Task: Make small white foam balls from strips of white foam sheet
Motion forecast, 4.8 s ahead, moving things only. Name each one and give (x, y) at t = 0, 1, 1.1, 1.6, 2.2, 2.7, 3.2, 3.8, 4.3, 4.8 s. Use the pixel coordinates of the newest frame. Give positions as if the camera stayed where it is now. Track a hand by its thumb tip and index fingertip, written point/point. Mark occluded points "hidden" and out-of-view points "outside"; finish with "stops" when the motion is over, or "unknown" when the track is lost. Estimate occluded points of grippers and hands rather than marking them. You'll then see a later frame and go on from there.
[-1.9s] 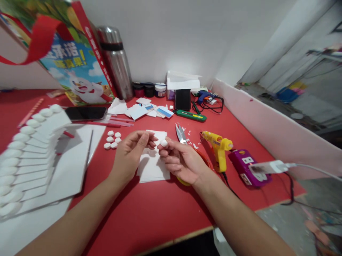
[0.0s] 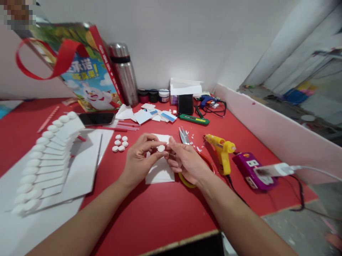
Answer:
small white foam ball: (161, 148) (111, 121) (113, 122) (128, 133) stops
white foam sheet strip: (161, 164) (161, 164) (161, 164) (161, 164) (161, 164) (159, 155) (161, 133) (150, 131) (153, 131) (156, 132)
left hand: (166, 151)/(166, 145) (117, 122)/(113, 119) (118, 123)/(114, 122) (129, 133)/(130, 132) (122, 123)/(122, 121) (146, 133)/(152, 132) (149, 137)/(145, 129) (138, 132)/(136, 124) (150, 139)/(150, 129) (137, 132)/(147, 133)
right hand: (167, 140)/(166, 152) (165, 144)/(162, 149) (165, 144)/(163, 148) (164, 146)/(161, 150) (154, 166)/(156, 159) (164, 158)/(162, 162) (179, 113)/(168, 120) (176, 121)/(173, 121) (171, 126)/(169, 124) (163, 135)/(160, 128)

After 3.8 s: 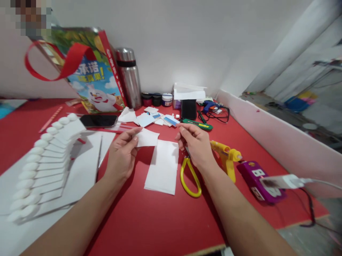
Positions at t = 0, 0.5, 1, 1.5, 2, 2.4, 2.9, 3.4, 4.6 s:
white foam sheet strip: (154, 136) (158, 137) (161, 138) (166, 161) (166, 152) (167, 154) (168, 157) (171, 160) (178, 170)
left hand: (141, 136)/(139, 128) (153, 143)/(153, 133) (140, 136)/(151, 137) (153, 141)/(152, 146) (147, 139)/(147, 138) (144, 140)/(147, 139) (147, 140)/(154, 135) (155, 144)/(155, 147) (159, 155)/(159, 151)
right hand: (180, 126)/(177, 126) (175, 131)/(172, 129) (167, 140)/(163, 133) (158, 150)/(159, 138) (164, 149)/(159, 138) (170, 143)/(166, 139) (161, 145)/(161, 146) (164, 146)/(162, 147) (155, 154)/(159, 165)

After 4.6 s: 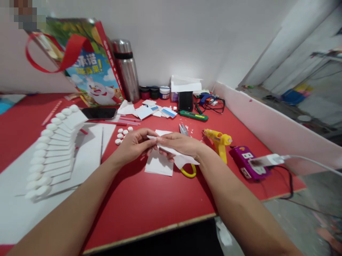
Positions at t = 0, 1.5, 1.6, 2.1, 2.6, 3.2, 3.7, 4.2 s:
left hand: (158, 141)/(158, 138) (158, 135)/(153, 148) (158, 135)/(154, 148) (160, 144)/(155, 152) (156, 138)/(158, 149) (159, 143)/(157, 151) (158, 145)/(155, 150) (155, 139)/(153, 146)
right hand: (154, 139)/(158, 150) (156, 140)/(161, 145) (157, 141)/(161, 145) (158, 142)/(164, 148) (160, 142)/(166, 146) (160, 143)/(163, 149) (161, 141)/(165, 145) (160, 140)/(159, 146)

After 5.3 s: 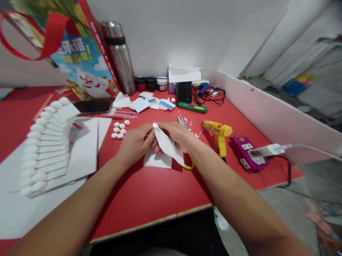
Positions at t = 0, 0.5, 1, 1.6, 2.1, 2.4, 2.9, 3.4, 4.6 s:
left hand: (155, 131)/(151, 139) (154, 131)/(152, 138) (152, 131)/(149, 138) (152, 130)/(148, 139) (152, 131)/(149, 139) (150, 135)/(149, 138) (153, 136)/(154, 134) (156, 131)/(159, 136) (154, 130)/(155, 131)
right hand: (156, 124)/(156, 134) (154, 131)/(161, 135) (156, 130)/(157, 135) (156, 130)/(156, 135) (157, 132)/(158, 137) (159, 132)/(160, 139) (158, 132)/(159, 135) (155, 131)/(157, 134) (155, 124)/(159, 133)

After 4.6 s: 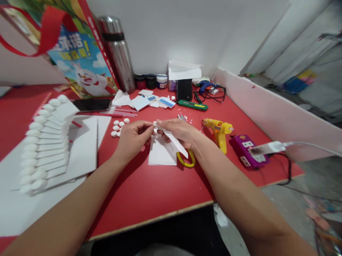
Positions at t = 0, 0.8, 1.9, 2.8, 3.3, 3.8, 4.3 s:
white foam sheet strip: (173, 140) (170, 146) (170, 142) (166, 136) (165, 145) (167, 143) (169, 138)
left hand: (154, 128)/(155, 129) (152, 128)/(153, 133) (154, 126)/(155, 126) (153, 125)/(153, 126) (152, 126)/(153, 127) (157, 125)/(159, 122) (154, 125)/(156, 124)
right hand: (155, 122)/(159, 131) (156, 128)/(159, 131) (154, 126)/(156, 129) (155, 119)/(157, 126) (153, 126)/(157, 130) (156, 122)/(160, 125) (160, 110)/(159, 124)

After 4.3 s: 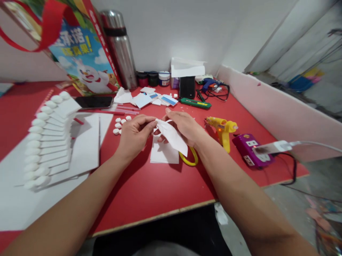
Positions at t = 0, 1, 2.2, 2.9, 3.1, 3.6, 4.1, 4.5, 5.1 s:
white foam sheet strip: (172, 137) (175, 136) (164, 139) (169, 130) (170, 130) (163, 129) (160, 129) (165, 134) (167, 130)
right hand: (163, 107)/(161, 122) (166, 103)/(159, 121) (155, 120)/(159, 126) (161, 106)/(160, 123) (155, 115)/(160, 123) (157, 122)/(162, 125) (156, 119)/(160, 124) (157, 121)/(162, 123) (158, 111)/(163, 121)

